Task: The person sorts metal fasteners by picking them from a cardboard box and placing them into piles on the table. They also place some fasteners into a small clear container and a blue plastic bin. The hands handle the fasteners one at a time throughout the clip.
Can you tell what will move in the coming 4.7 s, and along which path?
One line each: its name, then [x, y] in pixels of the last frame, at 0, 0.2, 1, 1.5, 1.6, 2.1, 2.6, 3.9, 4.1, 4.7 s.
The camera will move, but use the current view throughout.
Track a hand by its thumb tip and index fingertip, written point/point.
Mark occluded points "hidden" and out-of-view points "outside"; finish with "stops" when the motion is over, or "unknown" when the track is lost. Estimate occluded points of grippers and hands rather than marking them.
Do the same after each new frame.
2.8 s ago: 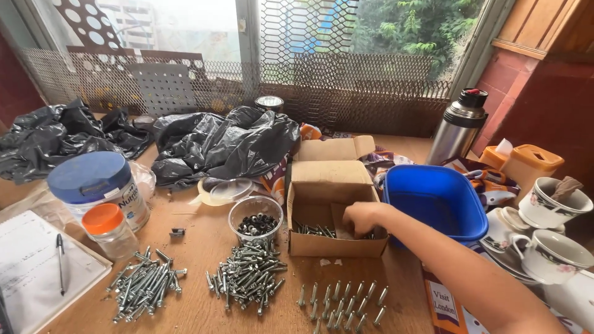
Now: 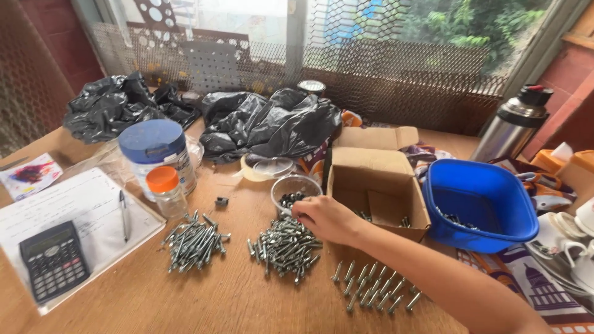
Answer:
silver bolt: hidden [247, 300] [365, 230] [399, 251] [394, 259] [393, 269] stops
right hand: [301, 220]/[296, 219] [288, 219]/[283, 219] [389, 243]/[382, 234] [408, 245]/[401, 245] [405, 250]/[399, 254] [425, 232]/[411, 229] [385, 229]/[379, 228] [401, 220]/[400, 220] [400, 220]/[394, 219] [381, 198]/[379, 194]

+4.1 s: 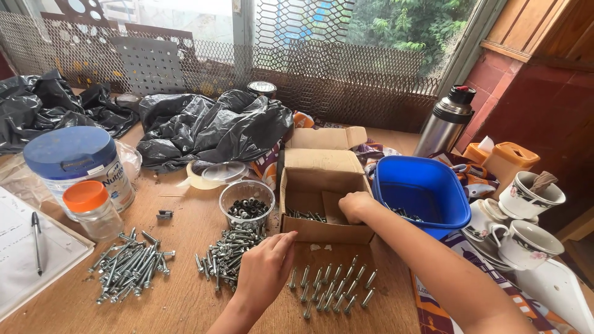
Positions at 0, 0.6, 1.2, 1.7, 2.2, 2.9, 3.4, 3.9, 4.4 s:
silver bolt: hidden [335, 201] [308, 228] [272, 220] hidden hidden hidden hidden hidden
left hand: [291, 245]/[295, 233] [291, 243]/[295, 231] [300, 244]/[306, 234] [268, 218]/[270, 210] [127, 253]/[129, 256] [217, 230]/[217, 228] [334, 214]/[338, 209] [333, 232]/[333, 225] [319, 226]/[324, 220]
right hand: [358, 215]/[353, 215] [338, 196]/[336, 192] [318, 228]/[314, 217] [324, 233]/[316, 219] [344, 234]/[334, 213] [353, 222]/[347, 211] [352, 215]/[350, 210] stops

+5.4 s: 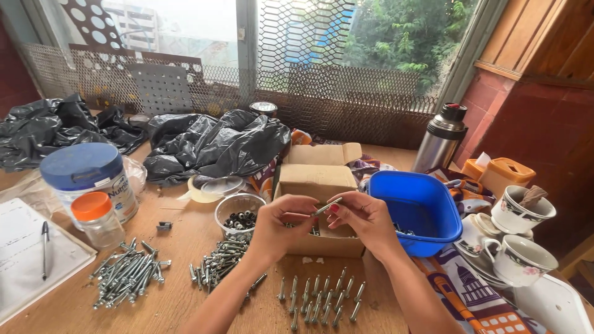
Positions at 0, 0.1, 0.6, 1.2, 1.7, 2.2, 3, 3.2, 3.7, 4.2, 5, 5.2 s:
silver bolt: [326, 207] [326, 210] [289, 220] hidden hidden hidden hidden hidden hidden hidden hidden hidden
left hand: [316, 221]/[316, 202] [323, 222]/[321, 209] [290, 232]/[289, 223] [115, 282]/[112, 281] [113, 281]/[116, 281] [225, 252]/[229, 245] [315, 215]/[315, 215] [314, 216]/[315, 215] [297, 209]/[300, 202] [304, 200]/[307, 192] [237, 231]/[239, 224] [244, 224]/[245, 223]
right hand: [333, 207]/[328, 201] [329, 209]/[325, 205] [327, 210]/[320, 208] [314, 234]/[314, 227] [323, 240]/[318, 241] [322, 237]/[312, 241] [312, 237]/[309, 227] [315, 236]/[316, 229] [311, 216]/[305, 211] [313, 215]/[309, 206] [333, 213]/[329, 205] [330, 218]/[327, 213]

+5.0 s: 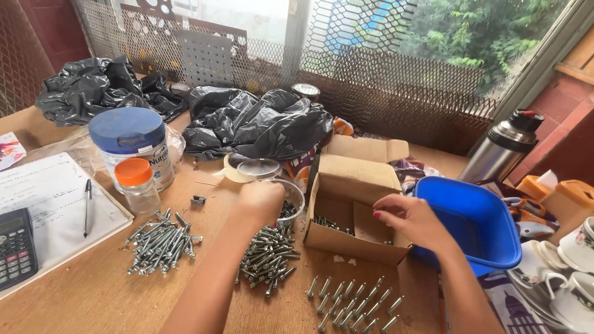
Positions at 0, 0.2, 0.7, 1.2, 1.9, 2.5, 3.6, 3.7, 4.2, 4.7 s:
silver bolt: hidden hidden hidden hidden hidden [349, 211] [228, 260] [227, 261] hidden hidden
left hand: [272, 217]/[274, 210] [278, 211]/[279, 209] [282, 210]/[283, 207] [301, 222]/[293, 214] [305, 221]/[296, 210] [325, 211]/[328, 209] [236, 254]/[235, 251] [235, 249]/[233, 250] [237, 229]/[227, 231] [241, 227]/[230, 231]
right hand: [378, 216]/[374, 207] [371, 220]/[368, 213] [371, 247]/[370, 235] [357, 236]/[359, 230] [318, 219]/[327, 215] [360, 204]/[360, 189] [371, 209]/[370, 200] [367, 212]/[366, 202] [342, 232]/[337, 219] [339, 240]/[331, 231]

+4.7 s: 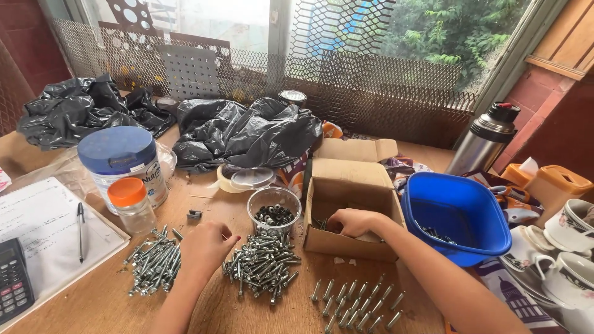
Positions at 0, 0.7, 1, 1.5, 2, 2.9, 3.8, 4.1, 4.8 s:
silver bolt: hidden [343, 212] [338, 225] [322, 210] hidden hidden hidden hidden hidden
left hand: [240, 236]/[230, 241] [298, 230]/[300, 217] [340, 221]/[340, 222] [318, 216]/[317, 206] [239, 262]/[235, 264] [239, 234]/[233, 234] [248, 231]/[242, 232] [303, 237]/[304, 224] [284, 236]/[283, 230]
right hand: [338, 240]/[329, 232] [344, 216]/[340, 196] [338, 230]/[359, 212] [344, 219]/[344, 204] [350, 237]/[348, 228] [343, 238]/[349, 240] [341, 206]/[339, 202] [343, 215]/[336, 203] [362, 221]/[357, 194]

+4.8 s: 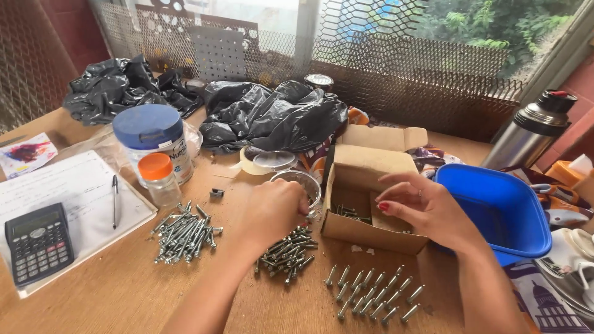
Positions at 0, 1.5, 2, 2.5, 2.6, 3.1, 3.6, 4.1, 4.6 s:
left hand: [303, 218]/[303, 212] [286, 200]/[276, 201] [312, 209]/[282, 214] [325, 208]/[324, 203] [330, 215]/[330, 209] [286, 227]/[286, 221] [259, 237]/[261, 236] [247, 224]/[245, 226] [244, 227]/[244, 233]
right hand: [383, 208]/[380, 180] [333, 208]/[342, 201] [348, 203]/[352, 202] [353, 194]/[351, 183] [345, 200]/[346, 189] [355, 204]/[355, 194] [350, 225]/[347, 215] [353, 225]/[349, 217] [380, 190]/[380, 181]

